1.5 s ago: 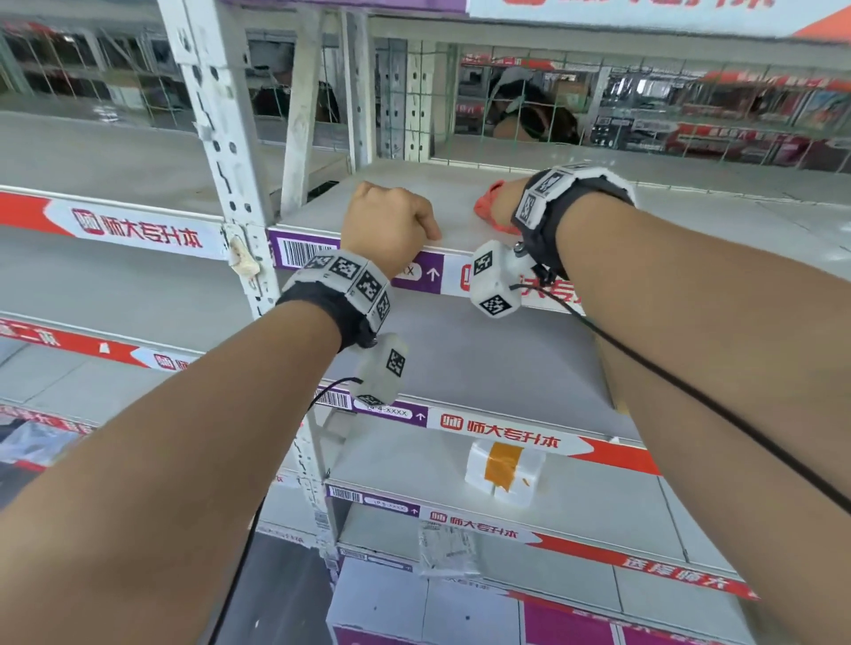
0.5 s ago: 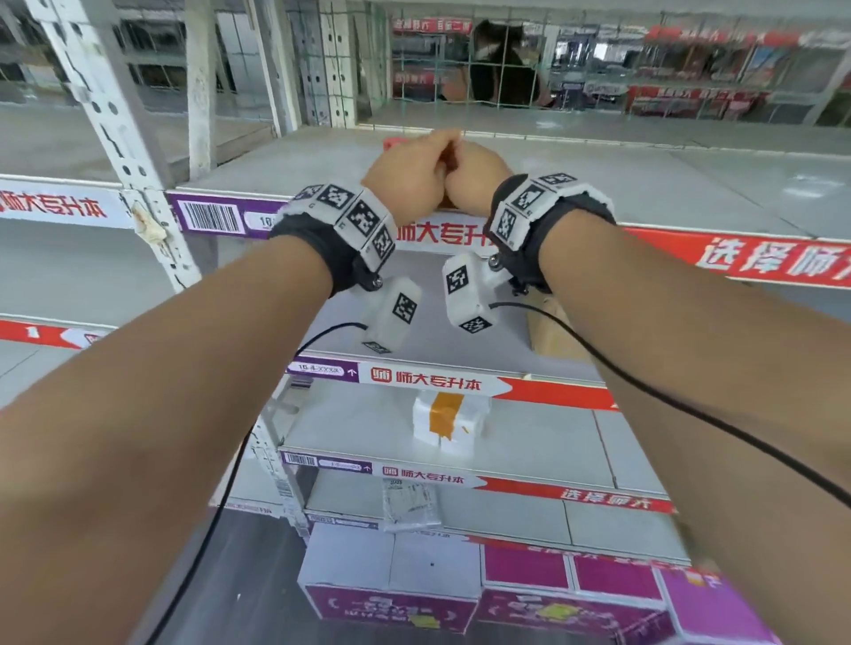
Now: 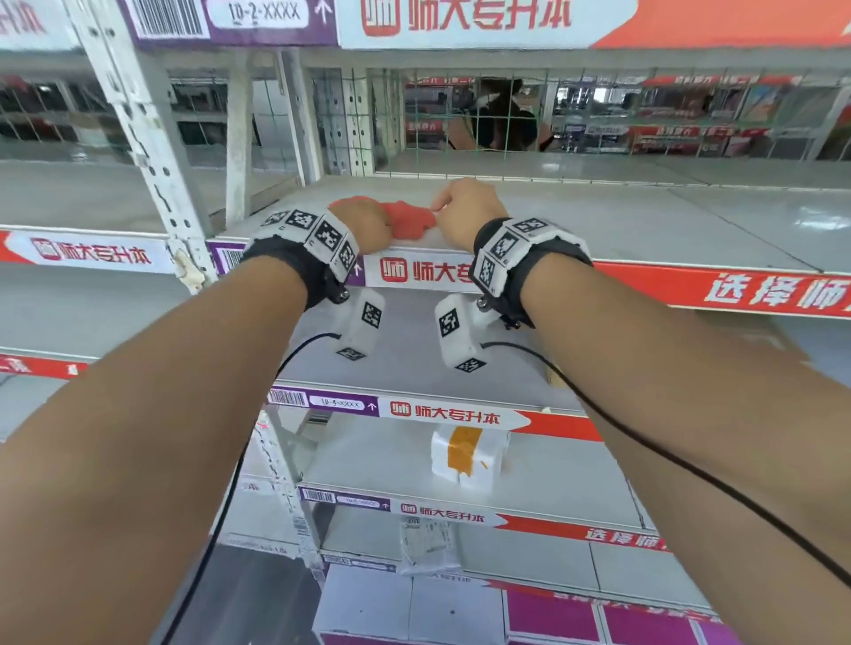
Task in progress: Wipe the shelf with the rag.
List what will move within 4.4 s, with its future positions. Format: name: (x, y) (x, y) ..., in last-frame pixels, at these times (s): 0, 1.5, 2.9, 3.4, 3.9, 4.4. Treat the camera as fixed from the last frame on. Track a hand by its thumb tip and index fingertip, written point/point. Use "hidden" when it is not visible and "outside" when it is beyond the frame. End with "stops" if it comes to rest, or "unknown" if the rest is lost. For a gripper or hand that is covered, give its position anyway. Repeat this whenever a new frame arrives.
red rag: (398, 218) (373, 197) (282, 222) (348, 230) (534, 236) outside
left hand: (384, 224)/(383, 221) (375, 207)/(362, 208) (276, 244)/(279, 240) (359, 259)/(370, 241) (560, 269)/(556, 242) outside
right hand: (451, 208)/(443, 205) (472, 193)/(468, 205) (355, 259)/(347, 233) (472, 264)/(451, 245) (758, 288)/(717, 265) outside

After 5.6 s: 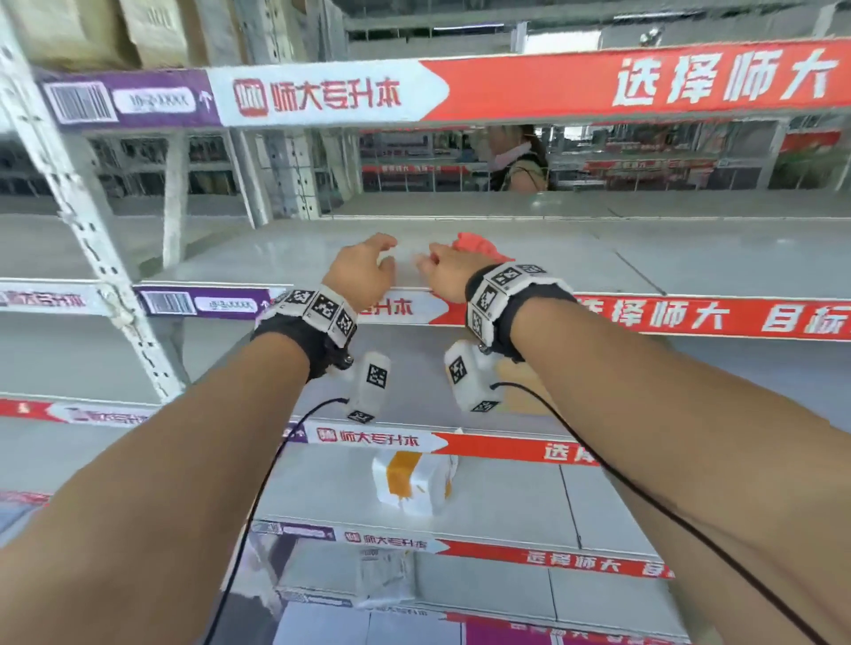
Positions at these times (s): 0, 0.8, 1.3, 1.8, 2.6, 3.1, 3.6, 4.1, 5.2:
red rag: (476, 247) (428, 247) (602, 265) (488, 269) (540, 276) (480, 283) (555, 281) (499, 281) (516, 279)
left hand: (387, 259)/(394, 244) (354, 272)/(377, 268) (460, 284)/(480, 279) (410, 331)/(429, 287) (424, 329)/(427, 289) (418, 329)/(426, 290) (428, 340)/(431, 291) stops
right hand: (417, 254)/(431, 258) (428, 269)/(434, 265) (599, 272)/(599, 271) (484, 293)/(491, 273) (569, 296)/(546, 277) (514, 296)/(482, 283) (559, 279)/(560, 267) (523, 290)/(492, 284) (525, 286)/(516, 275)

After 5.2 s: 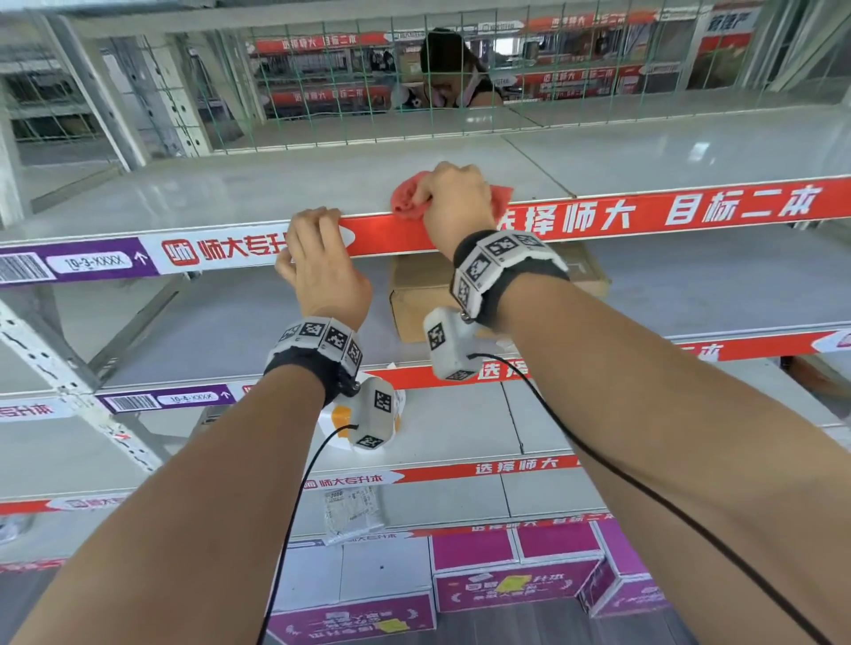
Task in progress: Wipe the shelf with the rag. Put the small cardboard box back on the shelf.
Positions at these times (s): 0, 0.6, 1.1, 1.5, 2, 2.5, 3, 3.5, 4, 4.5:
red rag: (423, 195) (502, 185) (681, 170) (764, 165) outside outside outside outside outside outside
left hand: (335, 280)/(334, 217) (459, 247)/(474, 190) (622, 209)/(646, 182) (680, 218)/(707, 180) (835, 282)/outside outside outside outside outside outside
right hand: (433, 202)/(423, 192) (522, 202)/(495, 185) (706, 190)/(671, 175) (798, 199)/(760, 169) outside outside outside outside outside outside

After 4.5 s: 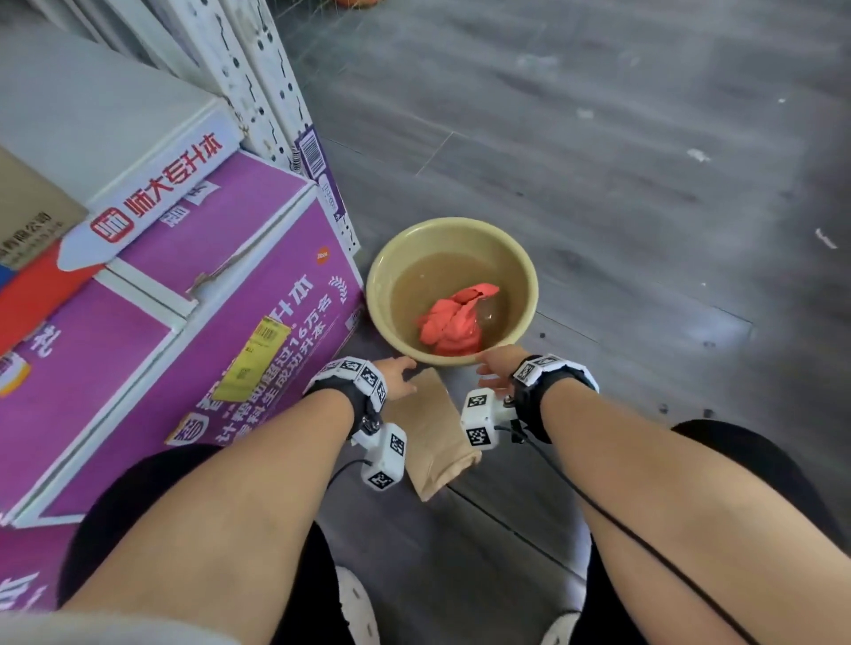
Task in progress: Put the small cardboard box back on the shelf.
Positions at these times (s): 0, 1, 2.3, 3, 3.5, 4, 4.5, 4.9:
small brown cardboard box: (432, 434) (409, 418) hidden hidden hidden hidden hidden hidden
left hand: (415, 385)/(411, 360) (389, 356)/(372, 376) unknown
right hand: (476, 359)/(481, 357) (450, 382)/(452, 394) unknown

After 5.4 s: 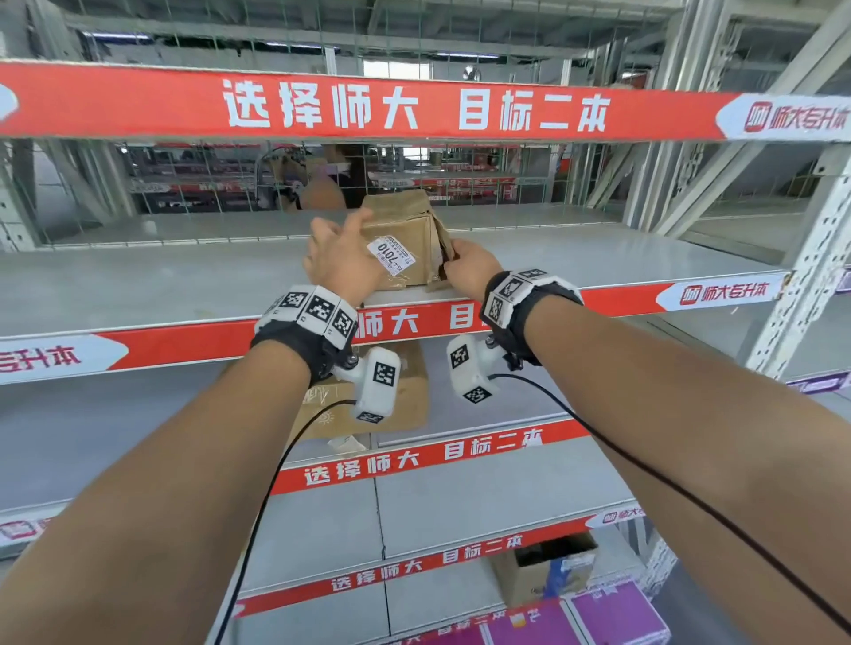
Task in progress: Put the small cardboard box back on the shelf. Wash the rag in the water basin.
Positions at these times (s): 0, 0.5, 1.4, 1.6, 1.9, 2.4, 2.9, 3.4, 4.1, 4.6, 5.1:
small brown cardboard box: (398, 242) (420, 245) hidden hidden hidden hidden hidden hidden hidden hidden hidden
left hand: (373, 266)/(371, 214) (412, 286)/(429, 223) (794, 513)/(827, 506) (789, 531)/(818, 540) (776, 539)/(798, 554) outside outside outside outside outside outside
right hand: (443, 259)/(438, 259) (512, 286)/(497, 259) outside outside outside outside outside outside outside outside outside

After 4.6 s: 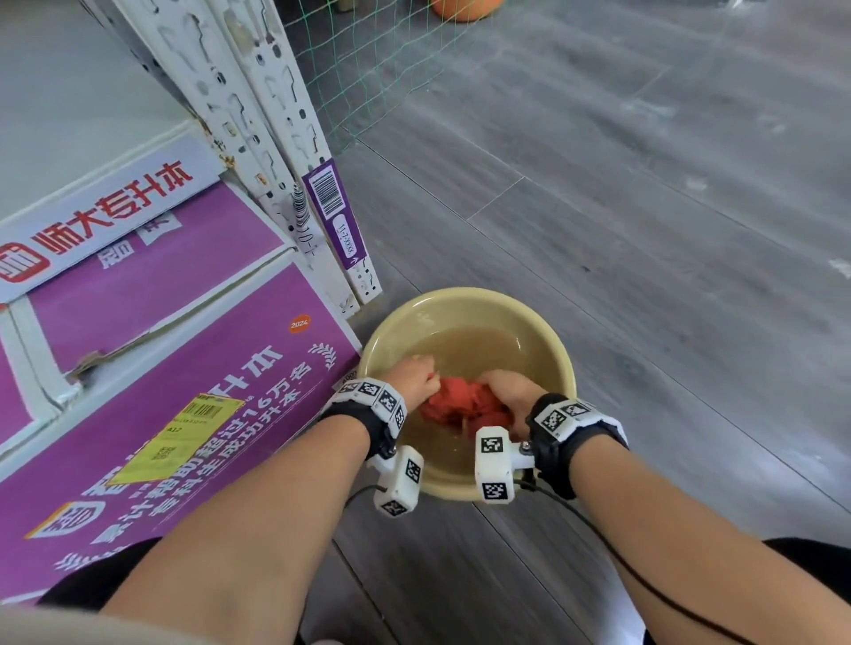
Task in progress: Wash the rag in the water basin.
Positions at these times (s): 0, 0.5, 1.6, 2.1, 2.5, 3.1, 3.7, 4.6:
red rag: (464, 403) (464, 405) (466, 408) (467, 415) (479, 364) (481, 367) (468, 357) (456, 390)
left hand: (437, 372)/(428, 380) (425, 411)/(448, 375) (423, 390)/(426, 394) (436, 418)/(468, 375) (451, 377)/(443, 371) (461, 379)/(484, 371) (452, 339)/(451, 322) (448, 374)/(456, 361)
right hand: (471, 387)/(462, 401) (489, 406)/(488, 405) (489, 393)/(490, 409) (477, 413)/(489, 423) (505, 353)/(504, 353) (509, 339)/(472, 355) (447, 357)/(450, 362) (456, 386)/(448, 396)

